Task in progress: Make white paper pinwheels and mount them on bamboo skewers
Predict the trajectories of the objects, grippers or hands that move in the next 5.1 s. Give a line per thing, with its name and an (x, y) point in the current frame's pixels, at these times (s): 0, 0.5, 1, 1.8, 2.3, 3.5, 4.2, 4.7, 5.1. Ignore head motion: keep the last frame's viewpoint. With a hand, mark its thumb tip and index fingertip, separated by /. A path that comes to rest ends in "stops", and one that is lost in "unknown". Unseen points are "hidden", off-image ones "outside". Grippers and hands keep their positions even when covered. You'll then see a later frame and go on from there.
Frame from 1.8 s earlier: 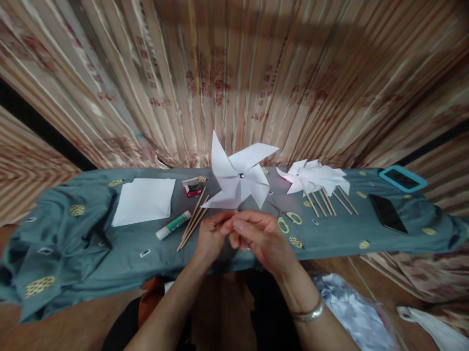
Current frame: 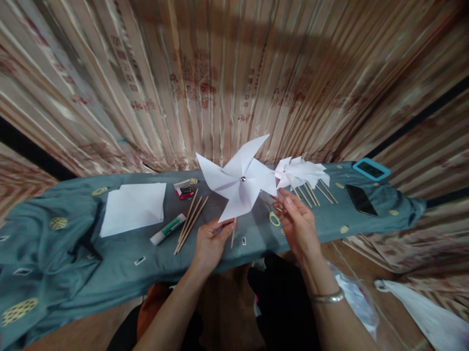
white paper pinwheel on a bamboo skewer: (243, 179) (240, 182) (239, 181) (247, 187) (247, 186) (240, 181) (249, 193) (245, 190) (236, 184)
left hand: (236, 225)/(237, 220) (232, 227)/(234, 223) (232, 225)/(234, 222) (234, 231)/(236, 228) (234, 230)/(237, 227) (231, 226)/(234, 222) (231, 236)/(235, 234) (232, 234)/(234, 231) (229, 228)/(230, 225)
right hand: (282, 197)/(278, 192) (263, 207)/(266, 197) (241, 221)/(244, 210) (287, 197)/(287, 190) (277, 204)/(279, 196) (242, 229)/(235, 225) (286, 198)/(287, 191) (273, 205)/(276, 199) (255, 214)/(257, 208)

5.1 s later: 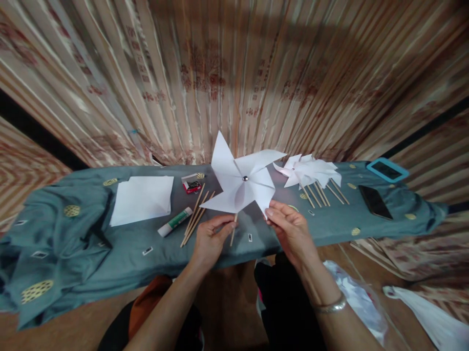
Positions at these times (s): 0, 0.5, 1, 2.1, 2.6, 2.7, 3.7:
white paper pinwheel on a bamboo skewer: (245, 178) (246, 178) (253, 183) (249, 181) (247, 177) (248, 177) (250, 163)
left hand: (236, 223)/(237, 220) (236, 222)/(238, 219) (240, 228)/(241, 225) (240, 226)/(241, 221) (240, 222)/(240, 218) (241, 222)/(240, 218) (253, 211)/(251, 207)
right hand: (265, 210)/(266, 204) (248, 226)/(243, 221) (294, 199)/(299, 188) (269, 209)/(271, 201) (262, 215)/(261, 206) (259, 217)/(257, 210) (250, 222)/(249, 223)

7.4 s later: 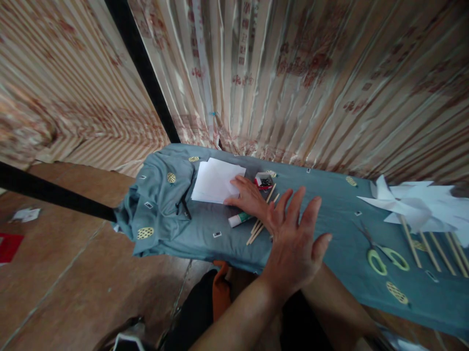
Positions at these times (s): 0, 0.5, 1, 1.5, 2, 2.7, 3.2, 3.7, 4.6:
square sheet of white paper: hidden hidden (241, 168) (396, 201) (361, 234) (352, 250) (354, 246) (351, 245) (346, 243)
left hand: (332, 235)/(320, 200) (334, 236)/(320, 200) (333, 236)/(320, 200) (325, 227)/(315, 185) (292, 233)/(302, 235) (303, 261)/(312, 255) (298, 247)/(299, 220) (294, 244)/(299, 219) (292, 240)/(296, 237)

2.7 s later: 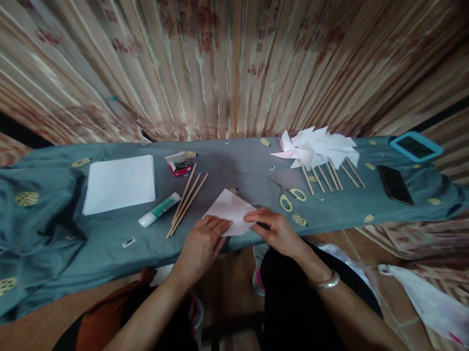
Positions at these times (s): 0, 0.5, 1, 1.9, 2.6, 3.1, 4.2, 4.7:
left hand: (225, 233)/(232, 225) (219, 223)/(213, 198) (215, 221)/(212, 197) (213, 218)/(219, 214) (213, 219)/(218, 218) (213, 218)/(218, 215) (212, 249)/(219, 226) (212, 249)/(220, 225)
right hand: (251, 225)/(243, 222) (248, 214)/(246, 200) (247, 213)/(245, 202) (246, 212)/(240, 206) (244, 212)/(241, 206) (227, 222)/(222, 211) (235, 228)/(223, 214) (249, 239)/(242, 222)

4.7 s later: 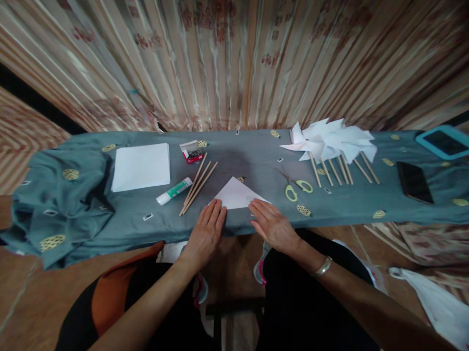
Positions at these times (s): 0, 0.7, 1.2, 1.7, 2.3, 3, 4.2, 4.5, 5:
square sheet of white paper: (236, 196) (236, 195) (237, 197) (236, 193) (254, 180) (238, 191) (240, 202) stops
left hand: (218, 229)/(226, 209) (221, 226)/(232, 209) (205, 234)/(211, 215) (218, 215)/(216, 195) (247, 192)/(262, 176) (225, 207)/(234, 201) (229, 214)/(230, 214) (226, 209)/(223, 197) (250, 222)/(253, 202)
right hand: (252, 223)/(247, 207) (238, 226)/(232, 205) (275, 210)/(273, 192) (256, 201)/(257, 184) (268, 204)/(269, 184) (250, 226)/(250, 190) (257, 203)/(255, 197) (255, 198)/(256, 189) (255, 197)/(254, 188)

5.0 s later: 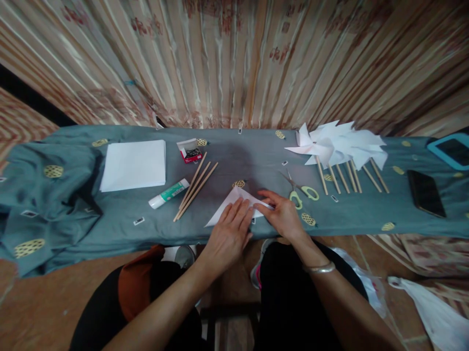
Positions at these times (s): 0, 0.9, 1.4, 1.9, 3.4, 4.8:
left hand: (249, 230)/(253, 209) (249, 228)/(247, 205) (251, 230)/(247, 205) (254, 235)/(246, 206) (215, 242)/(217, 215) (220, 228)/(219, 203)
right hand: (255, 203)/(255, 193) (256, 202)/(257, 192) (256, 202)/(257, 191) (250, 207)/(253, 190) (269, 213)/(280, 191) (247, 209)/(245, 187)

